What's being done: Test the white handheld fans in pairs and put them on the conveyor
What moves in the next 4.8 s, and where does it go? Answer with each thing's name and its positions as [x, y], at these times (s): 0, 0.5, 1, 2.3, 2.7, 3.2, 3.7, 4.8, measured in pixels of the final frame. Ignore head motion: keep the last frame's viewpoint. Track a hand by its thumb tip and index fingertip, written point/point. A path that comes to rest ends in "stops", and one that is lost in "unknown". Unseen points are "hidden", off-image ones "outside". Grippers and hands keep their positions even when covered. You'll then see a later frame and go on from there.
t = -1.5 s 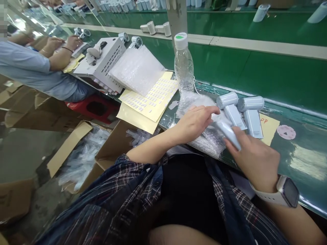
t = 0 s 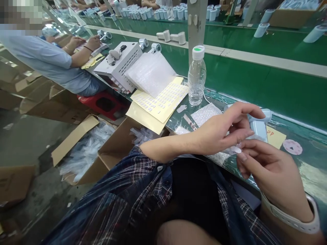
white handheld fan: [230, 144] [223, 141] hidden hidden hidden hidden hidden hidden
white handheld fan: [238, 116] [238, 116] [238, 116] [269, 121] [246, 115] [235, 111] [230, 109] [232, 109]
white handheld fan: [260, 124] [260, 124] [260, 124] [297, 120] [258, 121] [251, 106] [249, 107] [253, 105]
bubble wrap bag: [227, 146] [222, 141] hidden hidden hidden hidden hidden hidden
white charging cable: hidden [247, 158] [247, 158] [247, 158] [250, 156] [246, 158] [238, 163] [233, 161]
left hand: [254, 132]/[262, 118] [234, 118]/[231, 104] [122, 125]/[122, 120] unknown
right hand: [233, 152]/[234, 150] [267, 143]/[271, 142] [209, 17]/outside [258, 135]/[269, 127] [268, 144]/[269, 150] [259, 154]/[263, 159] [245, 156]/[250, 157] [237, 151]/[233, 159]

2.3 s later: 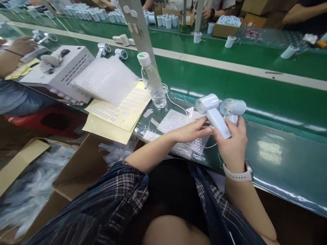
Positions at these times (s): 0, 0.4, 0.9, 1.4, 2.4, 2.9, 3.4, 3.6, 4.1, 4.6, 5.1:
white handheld fan: [214, 114] [193, 113] [182, 112] [180, 110] [179, 110] [183, 115] [225, 120] [243, 99] [227, 103] [225, 104] [223, 107]
white handheld fan: [232, 110] [206, 116] [195, 105] [194, 105] [195, 104] [198, 106] [226, 98] [201, 93] [201, 102] [202, 102] [202, 105]
white charging cable: [211, 146] [212, 146] [210, 148] [202, 155] [194, 155] [193, 152] [205, 135] stops
right hand: [210, 127]/[219, 119] [221, 133]/[224, 138] [218, 142]/[221, 146] [204, 147]/[209, 147] [195, 145]/[194, 153] [200, 137]/[199, 148] [217, 127]/[222, 113] [220, 119]/[230, 111] [218, 120]/[220, 112] [217, 120]/[217, 113] [218, 120]/[218, 115]

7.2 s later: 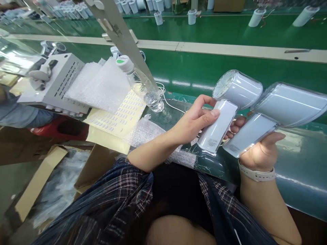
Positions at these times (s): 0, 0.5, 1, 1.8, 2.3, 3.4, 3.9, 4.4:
white handheld fan: [271, 119] [266, 130] [287, 161] [270, 147] [272, 140] hidden hidden [262, 136]
white handheld fan: [228, 105] [227, 112] [238, 126] [227, 122] [238, 127] [227, 149] [165, 103] [228, 122]
left hand: [224, 109]/[216, 108] [222, 118]/[215, 112] [225, 140]/[232, 118] [228, 130]/[232, 129] [235, 145]/[225, 121] [227, 145]/[242, 147] [186, 132]/[182, 106] [243, 128]/[231, 104]
right hand: [287, 132]/[237, 124] [282, 133]/[246, 125] [301, 183]/[255, 151] [281, 149]/[256, 144] [275, 140]/[264, 128] unknown

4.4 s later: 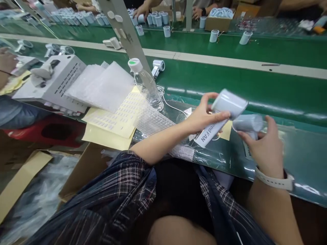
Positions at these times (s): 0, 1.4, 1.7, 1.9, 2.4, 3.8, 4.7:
white handheld fan: [249, 128] hidden [219, 129] [233, 130] [231, 137] [225, 133] [212, 139]
white handheld fan: [221, 114] [235, 146] stops
bubble wrap bag: [156, 124] [156, 124] [182, 118] [188, 121] [185, 124] [171, 123] [194, 105]
left hand: [233, 114]/[222, 100] [219, 81]/[243, 121] [204, 145]/[200, 146] [211, 150]/[204, 135] [211, 137]/[208, 136] [190, 135]/[193, 128] [201, 140]/[212, 134]

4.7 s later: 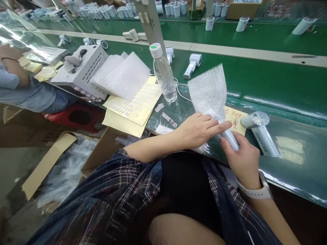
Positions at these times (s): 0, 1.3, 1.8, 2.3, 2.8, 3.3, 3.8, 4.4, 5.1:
white handheld fan: [261, 131] [215, 115] [224, 119] [221, 120] [203, 110] [197, 108] [205, 109] [213, 110] [202, 116]
small white sticker: hidden hidden hidden hidden hidden hidden [142, 108] [196, 125] [199, 124]
left hand: [214, 132]/[226, 127] [220, 122]/[226, 116] unknown
right hand: [221, 136]/[224, 135] [215, 141]/[225, 125] [209, 156]/[201, 148] [209, 150]/[199, 143] [198, 131]/[193, 121] [187, 133]/[184, 123] [191, 138]/[189, 124] [189, 143]/[196, 130] [197, 146]/[187, 126]

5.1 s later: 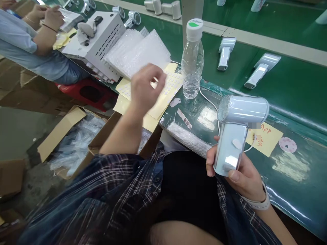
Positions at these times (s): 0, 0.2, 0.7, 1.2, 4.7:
bubble wrap bag: [147, 54] [147, 64] [148, 59] [180, 98] hidden
left hand: [165, 79]/[166, 83] [140, 76]/[146, 75] [136, 81]/[142, 80] [198, 114]/[195, 116] [206, 109]/[215, 103]
right hand: [230, 172]/[217, 139] [228, 169]/[216, 138] [227, 163]/[217, 140] [229, 152]/[233, 144] unknown

